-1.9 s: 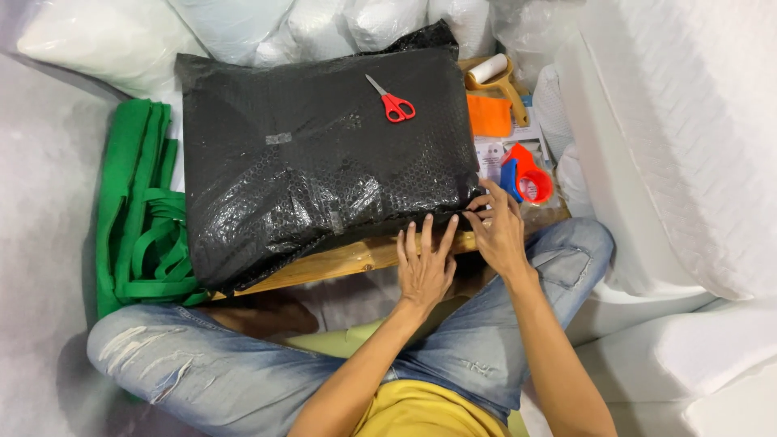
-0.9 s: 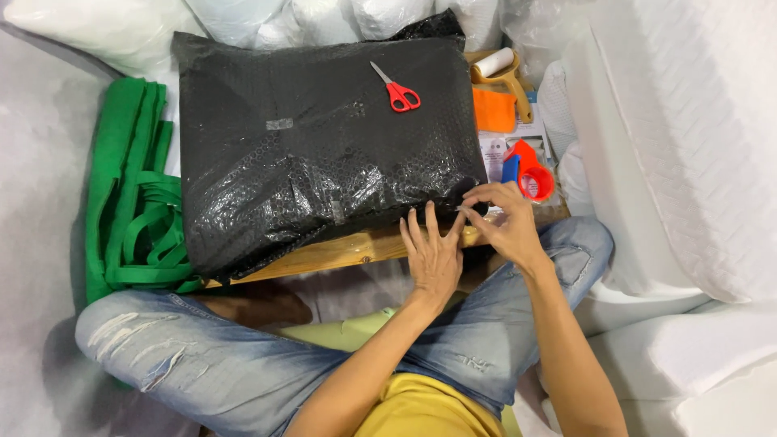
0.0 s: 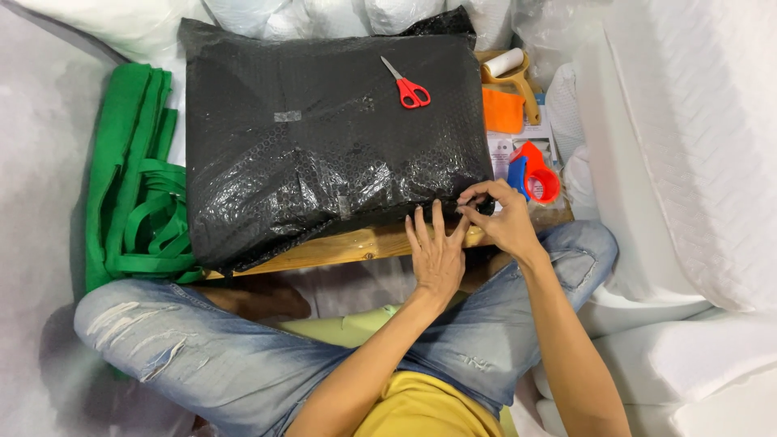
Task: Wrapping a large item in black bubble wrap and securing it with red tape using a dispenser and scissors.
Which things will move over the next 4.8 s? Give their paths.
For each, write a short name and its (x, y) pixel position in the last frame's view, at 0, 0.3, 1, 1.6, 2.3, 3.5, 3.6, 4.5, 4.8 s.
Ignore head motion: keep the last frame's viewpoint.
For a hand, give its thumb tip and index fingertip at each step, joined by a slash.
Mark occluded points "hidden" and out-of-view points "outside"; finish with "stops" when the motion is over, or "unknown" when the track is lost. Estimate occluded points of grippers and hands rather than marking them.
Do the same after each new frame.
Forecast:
left hand: (458, 249)/(467, 212) (457, 249)/(467, 213) (455, 243)/(466, 210) (452, 243)/(470, 206) (453, 243)/(470, 209) (452, 249)/(477, 211) (455, 251)/(477, 214) (365, 293)/(371, 278) (360, 289)/(365, 276)
right hand: (460, 214)/(460, 197) (460, 212)/(459, 199) (460, 210)/(457, 199) (462, 207)/(459, 193) (457, 202)/(457, 186) (477, 174)/(484, 168) (509, 169)/(516, 164) (570, 159)/(577, 160) (565, 167)/(576, 156)

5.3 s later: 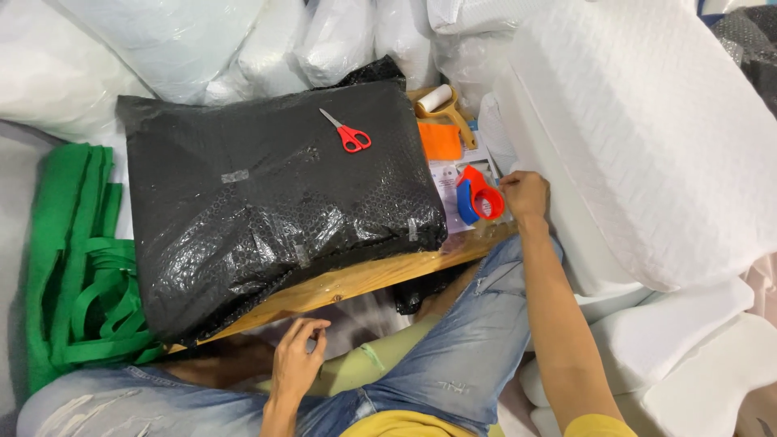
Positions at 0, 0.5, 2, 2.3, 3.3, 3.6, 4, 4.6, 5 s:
piece of clear tape: hidden hidden hidden (446, 226) (353, 304) (337, 312) (302, 294) (187, 341) (186, 339)
left hand: (322, 336)/(327, 325) (321, 337)/(326, 327) (319, 338)/(324, 327) (341, 326)/(346, 315) (349, 306)/(346, 308) (335, 320)/(332, 317) (211, 358)/(162, 347) (183, 337)/(170, 342) (202, 319)/(190, 322)
right hand: (509, 189)/(501, 185) (498, 195)/(493, 188) (491, 195)/(488, 190) (458, 231)/(454, 220) (357, 307)/(359, 283) (347, 306)/(344, 301) (317, 340)/(309, 297) (215, 345)/(185, 342) (215, 344)/(187, 340)

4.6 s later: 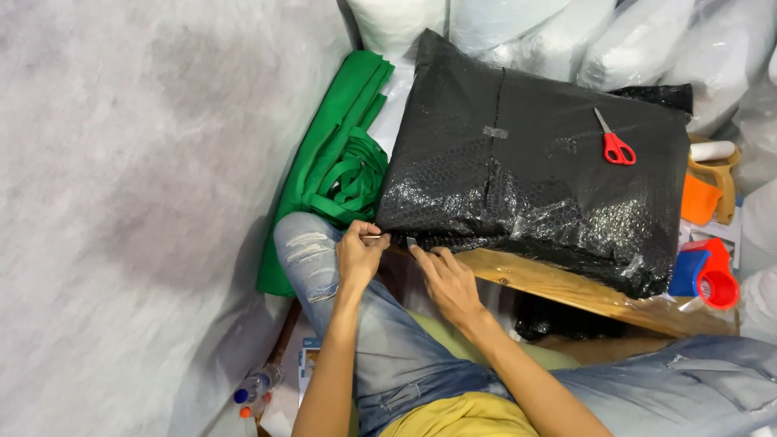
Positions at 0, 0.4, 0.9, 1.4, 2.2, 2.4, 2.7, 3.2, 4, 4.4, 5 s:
piece of clear tape: (412, 244) (407, 242) (402, 237) (393, 210) (407, 203) (412, 197) (410, 194) hidden hidden hidden hidden
left hand: (387, 240)/(377, 238) (403, 236)/(392, 233) (399, 235)/(402, 229) (404, 238)/(395, 236) (400, 237)/(392, 231) (402, 234)/(390, 232) (406, 233)/(400, 223) (403, 228)/(398, 226) (406, 220)/(392, 221) (409, 214)/(402, 215) (408, 209)/(402, 211)
right hand: (427, 259)/(410, 244) (423, 259)/(408, 243) (415, 247)/(402, 236) (410, 229)/(393, 212) (430, 237)/(413, 208) (428, 228)/(417, 201) (425, 226)/(415, 196) (431, 231)/(430, 196) (430, 223)/(446, 197) (428, 224)/(441, 200) (439, 214)/(441, 201)

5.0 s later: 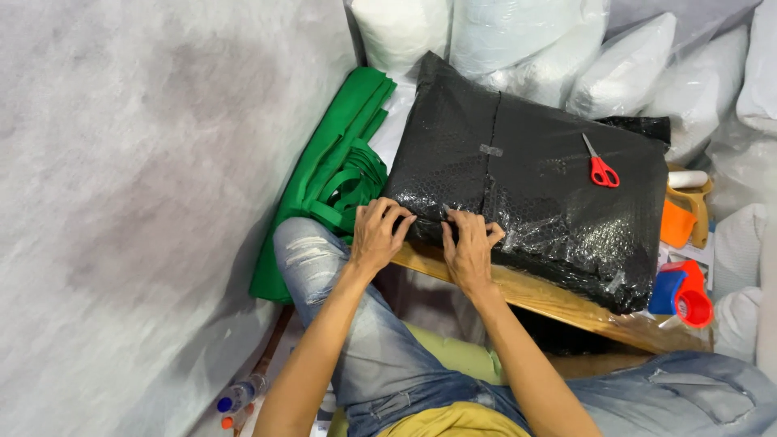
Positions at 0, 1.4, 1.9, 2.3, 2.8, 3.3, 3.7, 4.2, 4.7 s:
left hand: (413, 215)/(408, 217) (407, 216)/(413, 212) (407, 216)/(413, 210) (407, 216)/(414, 211) (409, 217)/(414, 213) (409, 218)/(415, 213) (410, 218)/(415, 215) (412, 220)/(420, 216) (429, 225)/(426, 214)
right hand: (443, 221)/(446, 208) (425, 217)/(424, 213) (420, 216)/(420, 210) (425, 215)/(429, 202) (430, 207)/(432, 202) (430, 203)/(431, 201) (422, 213)/(427, 202) (417, 247)/(427, 215) (443, 294)/(448, 280)

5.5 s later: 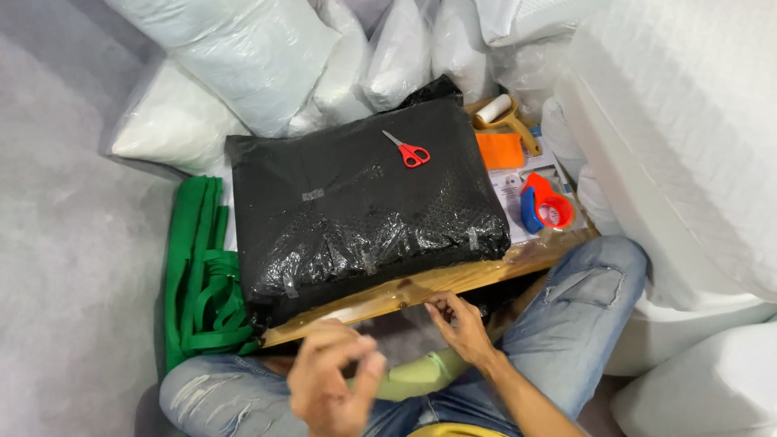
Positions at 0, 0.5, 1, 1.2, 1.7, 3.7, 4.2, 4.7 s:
black bubble-wrapped package: (364, 209) (364, 209) (364, 209) (364, 209) (357, 219) (386, 262) stops
red-handled scissors: (408, 151) (408, 151) (408, 159) (417, 158) (522, 150) (512, 166) stops
right hand: (429, 311)/(430, 301) (435, 314)/(438, 298) (411, 176)/(413, 159) (419, 175)/(422, 159) (511, 162)/(523, 150) (434, 168)/(459, 136) (484, 263)/(491, 270) (448, 291)/(455, 293)

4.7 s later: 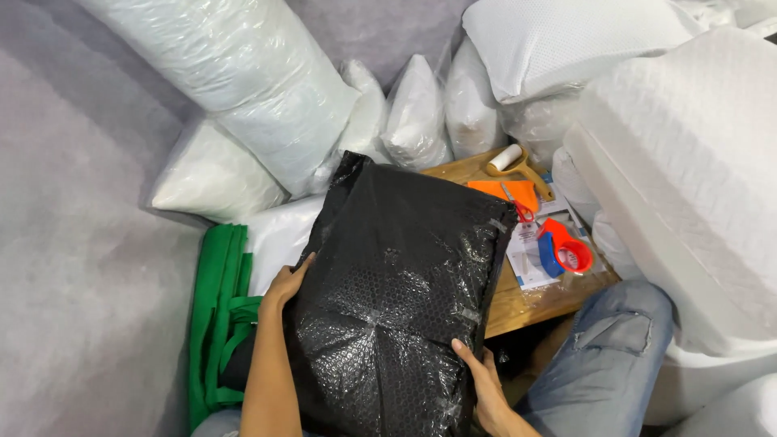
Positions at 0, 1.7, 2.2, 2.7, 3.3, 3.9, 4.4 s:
black bubble-wrapped package: (395, 303) (398, 280) (400, 285) (381, 275) (384, 258) (387, 259) (389, 267)
right hand: (459, 347)/(467, 346) (439, 181)/(425, 175) (411, 191)/(385, 177) (452, 288)/(468, 254) (494, 296)/(512, 259) (470, 326)/(466, 320) (343, 419)/(335, 397)

